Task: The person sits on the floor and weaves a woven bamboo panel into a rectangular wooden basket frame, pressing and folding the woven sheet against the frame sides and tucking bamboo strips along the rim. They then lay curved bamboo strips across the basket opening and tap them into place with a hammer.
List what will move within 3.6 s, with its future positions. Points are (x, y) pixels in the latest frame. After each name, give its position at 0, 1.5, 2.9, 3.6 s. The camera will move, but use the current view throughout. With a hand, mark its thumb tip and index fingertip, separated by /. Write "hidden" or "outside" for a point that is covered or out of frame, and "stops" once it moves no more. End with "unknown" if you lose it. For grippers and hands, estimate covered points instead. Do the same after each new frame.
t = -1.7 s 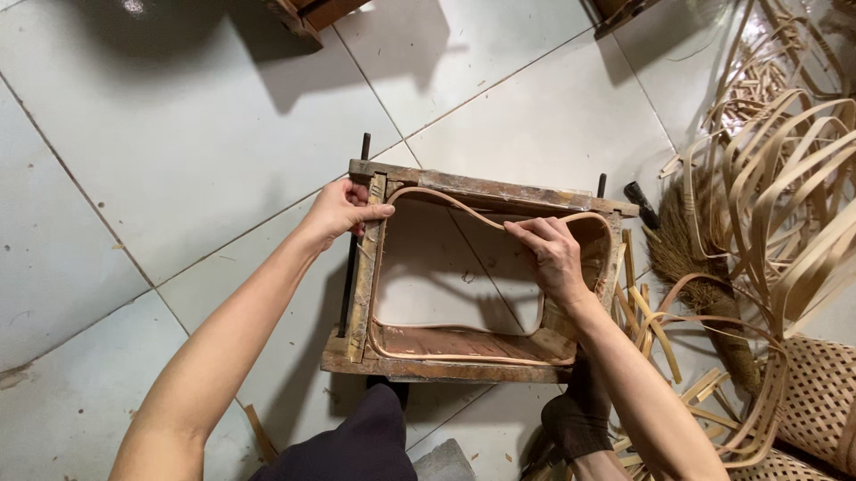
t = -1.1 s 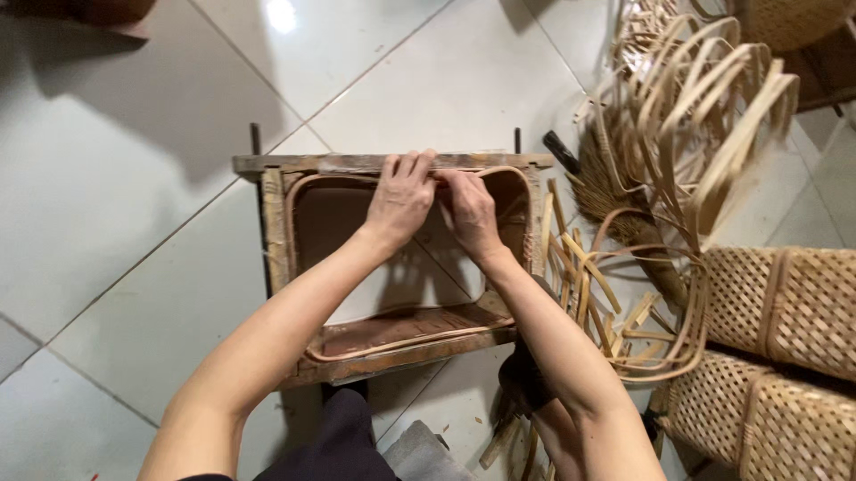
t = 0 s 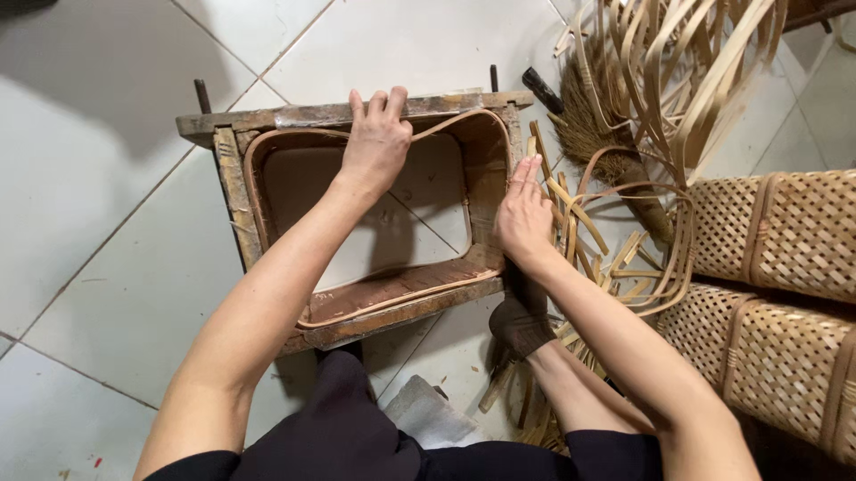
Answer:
reddish-brown bamboo rim hoop: (379, 214) (378, 218) (334, 234) (374, 222)
left hand: (392, 136)/(388, 141) (375, 230)/(373, 195) (421, 308)/(414, 301) (338, 169)/(340, 141)
right hand: (511, 202)/(533, 156) (585, 255)/(589, 228) (483, 283)/(486, 286) (420, 161)/(408, 131)

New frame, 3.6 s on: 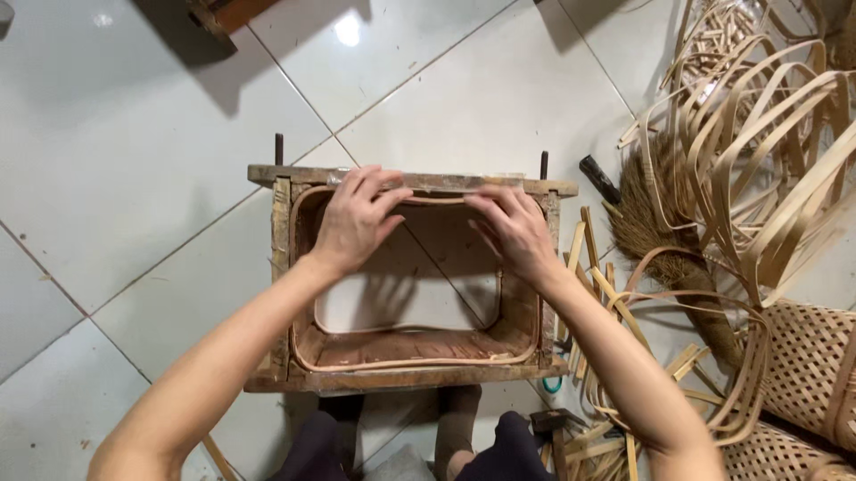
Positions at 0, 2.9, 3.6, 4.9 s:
reddish-brown bamboo rim hoop: (416, 278) (408, 258) stops
woven bamboo panel loop: hidden outside outside (439, 252)
left hand: (395, 221)/(402, 197) outside unknown

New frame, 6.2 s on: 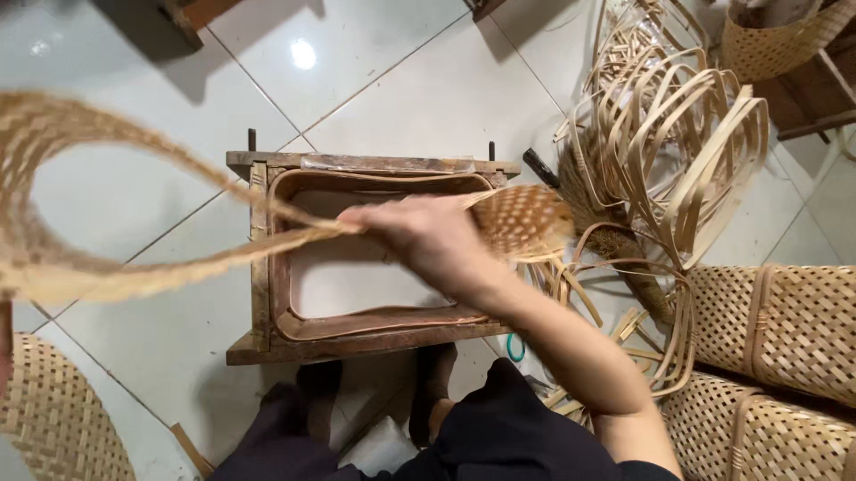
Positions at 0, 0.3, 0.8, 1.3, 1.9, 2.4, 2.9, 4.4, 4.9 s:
woven bamboo panel loop: (308, 220) (335, 256) (401, 256) (398, 262) (391, 252) (386, 254) (389, 260) (386, 275) (384, 264)
left hand: (51, 300)/(22, 275) (70, 285)/(110, 227) (295, 294)/(265, 230) (305, 255)/(270, 238) (319, 242)/(276, 246) (356, 253)/(357, 237) (358, 267)/(356, 258) (313, 226)/(289, 162) (274, 194)/(281, 151)
right hand: (368, 223)/(351, 211) (392, 248)/(375, 235) (444, 261)/(426, 240) (401, 262)/(394, 258) (379, 248)/(373, 243) (381, 253)/(370, 239) (500, 283)/(511, 256) (382, 291)/(374, 265) (337, 216)/(343, 206)

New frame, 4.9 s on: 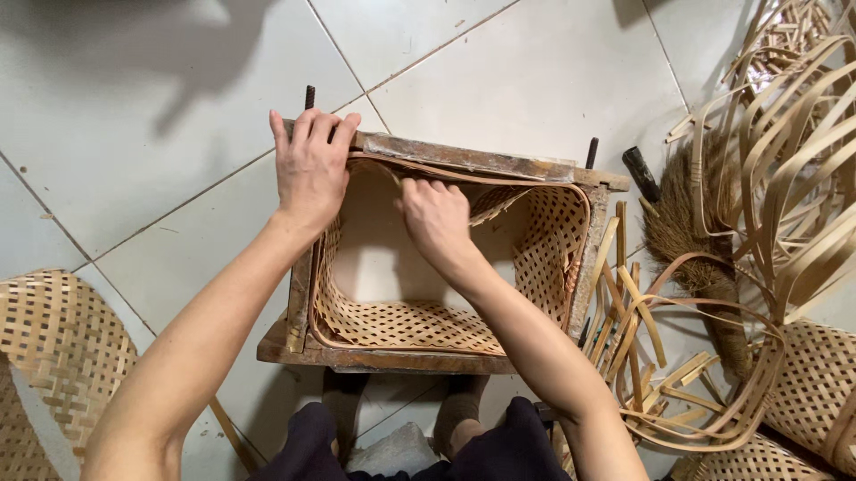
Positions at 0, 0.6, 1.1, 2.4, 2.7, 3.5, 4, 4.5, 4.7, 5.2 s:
left hand: (338, 163)/(353, 115) (340, 173)/(349, 125) (374, 286)/(389, 223) (419, 346)/(442, 294) (418, 350)/(446, 296) (423, 314)/(442, 301) (453, 333)/(462, 295) (474, 203)/(473, 140) stops
right hand: (404, 197)/(412, 186) (445, 212)/(433, 200) (437, 232)/(443, 189) (454, 355)/(448, 328) (453, 354)/(448, 326) (509, 381)/(509, 313) (520, 379)/(517, 339) (443, 233)/(446, 220) (437, 214)/(437, 211) (388, 307)/(373, 276)

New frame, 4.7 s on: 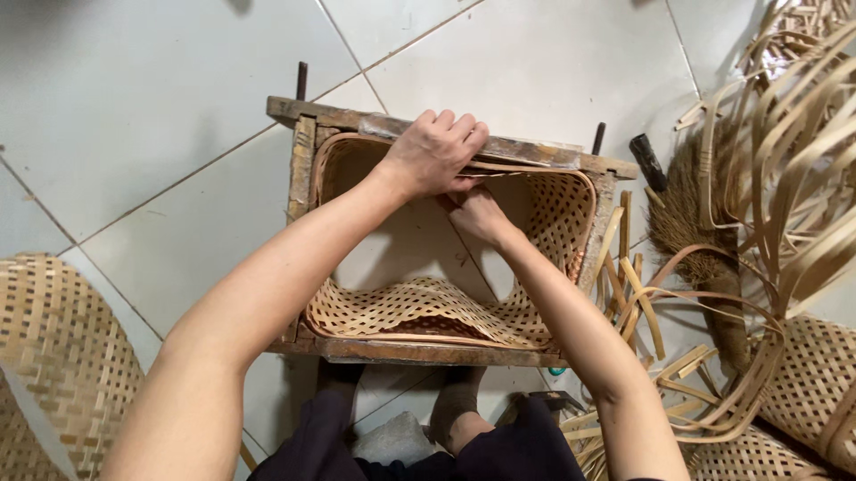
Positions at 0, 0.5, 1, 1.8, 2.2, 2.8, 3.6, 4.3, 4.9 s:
woven bamboo panel loop: (445, 249) (448, 248) (438, 255) (431, 261) (434, 260) (431, 259) (438, 259) (434, 267) (441, 258)
left hand: (474, 181)/(473, 125) (472, 185)/(478, 123) (468, 193)/(478, 128) (459, 187)/(460, 135) (457, 171)/(455, 139) (457, 144)/(458, 136) (429, 388)/(448, 305) (403, 383)/(420, 346) (409, 382)/(425, 331)
right hand: (434, 199)/(434, 196) (381, 296)/(365, 263) (489, 174)/(490, 161) (482, 173)/(488, 163) (471, 171)/(492, 159) (419, 205)/(423, 207) (412, 304)/(394, 293) (430, 314)/(416, 290) (612, 347)/(620, 354)

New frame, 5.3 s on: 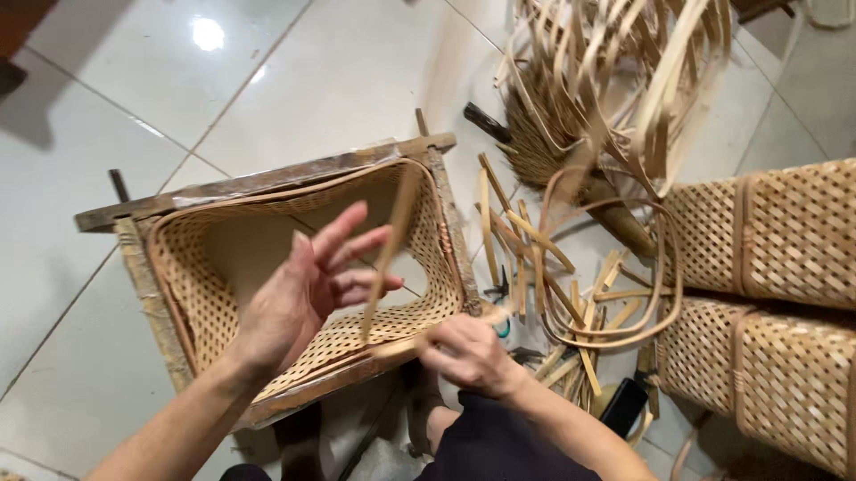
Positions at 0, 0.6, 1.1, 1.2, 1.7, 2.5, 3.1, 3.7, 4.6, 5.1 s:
long pale curved bamboo strip: (428, 287) (427, 228) (324, 252) (327, 254) (317, 252) (318, 255) (303, 252) (307, 252) (313, 253) (313, 254)
left hand: (298, 241)/(358, 213) (375, 319)/(381, 303) (372, 321)/(377, 313) (372, 317)/(375, 312) (354, 327)/(349, 320) (445, 269)/(443, 230) (295, 222)/(297, 202) (305, 225)/(305, 218) (317, 215)/(317, 229) (322, 214)/(324, 219)
right hand: (428, 347)/(426, 341) (590, 111)/(530, 99) (372, 179)/(375, 173) (369, 179)/(373, 175) (358, 161)/(372, 152) (437, 181)/(418, 163) (448, 229)/(423, 194) (448, 235)/(420, 196) (422, 241)/(410, 200) (416, 255)/(390, 221)

